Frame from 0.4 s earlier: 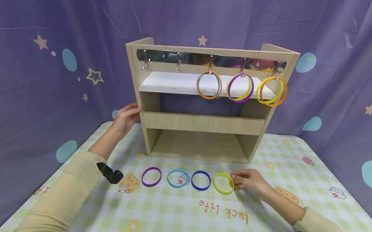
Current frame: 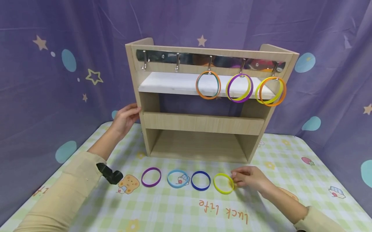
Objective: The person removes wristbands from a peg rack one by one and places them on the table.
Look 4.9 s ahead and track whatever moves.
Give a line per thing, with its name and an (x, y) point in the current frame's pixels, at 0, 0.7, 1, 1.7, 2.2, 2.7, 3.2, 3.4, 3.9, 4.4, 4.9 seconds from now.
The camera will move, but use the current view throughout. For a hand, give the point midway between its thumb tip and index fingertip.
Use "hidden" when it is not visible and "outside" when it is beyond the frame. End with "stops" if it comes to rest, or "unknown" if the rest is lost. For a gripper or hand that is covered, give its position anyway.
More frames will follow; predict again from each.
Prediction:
orange wristband: (208, 86) (208, 86) (208, 86) (208, 86) (208, 85) (204, 83) (203, 95) (206, 104) (217, 124) (229, 141) (235, 158)
right hand: (228, 174) (220, 145) (216, 131) (210, 101) (211, 96) (208, 89) (210, 94) (212, 102) (222, 121) (232, 135) (235, 151)

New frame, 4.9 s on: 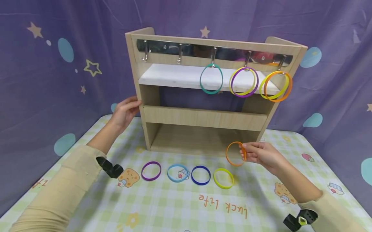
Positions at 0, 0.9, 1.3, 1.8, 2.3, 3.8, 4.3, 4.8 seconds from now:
orange wristband: (236, 154) (245, 180) stops
right hand: (237, 147) (245, 172) (246, 173) (246, 166) (235, 150) (215, 94) (209, 91) (210, 84)

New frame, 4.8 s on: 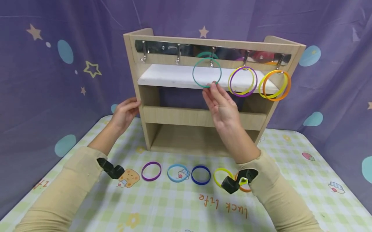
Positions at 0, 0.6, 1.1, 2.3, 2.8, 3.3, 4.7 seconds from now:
green wristband: (207, 73) (196, 83) (179, 106) (156, 165) (146, 193) (144, 195) (143, 196)
right hand: (209, 84) (203, 87) (185, 106) (160, 159) (148, 183) (146, 186) (194, 143)

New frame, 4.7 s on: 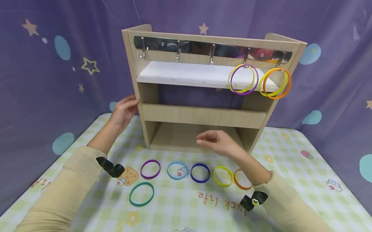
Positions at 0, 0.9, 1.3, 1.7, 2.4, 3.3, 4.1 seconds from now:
purple wristband: (245, 79) (245, 79) (245, 80) (244, 79) (238, 79) (211, 113) (190, 143)
right hand: (193, 141) (234, 101) (245, 94) (244, 93) (240, 89) (215, 111) (193, 140)

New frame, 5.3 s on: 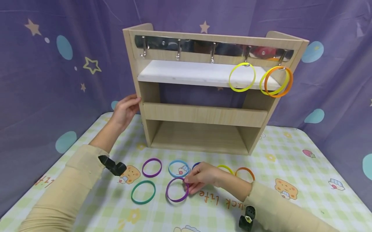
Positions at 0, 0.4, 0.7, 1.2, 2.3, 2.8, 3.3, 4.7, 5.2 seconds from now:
yellow wristband: (242, 77) (242, 77) (242, 77) (242, 77) (242, 77) (243, 76) (241, 77) (217, 107) (209, 132)
right hand: (180, 184) (179, 183) (185, 175) (205, 154) (233, 112) (243, 93) (243, 91) (221, 107) (213, 127)

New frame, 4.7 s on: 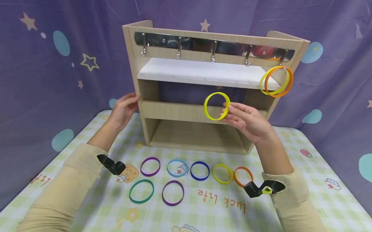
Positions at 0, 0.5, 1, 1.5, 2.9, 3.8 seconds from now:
yellow wristband: (217, 106) (208, 131) (205, 148) (204, 163) (199, 196) (199, 196)
right hand: (222, 107) (213, 126) (207, 142) (207, 158) (209, 180) (242, 138)

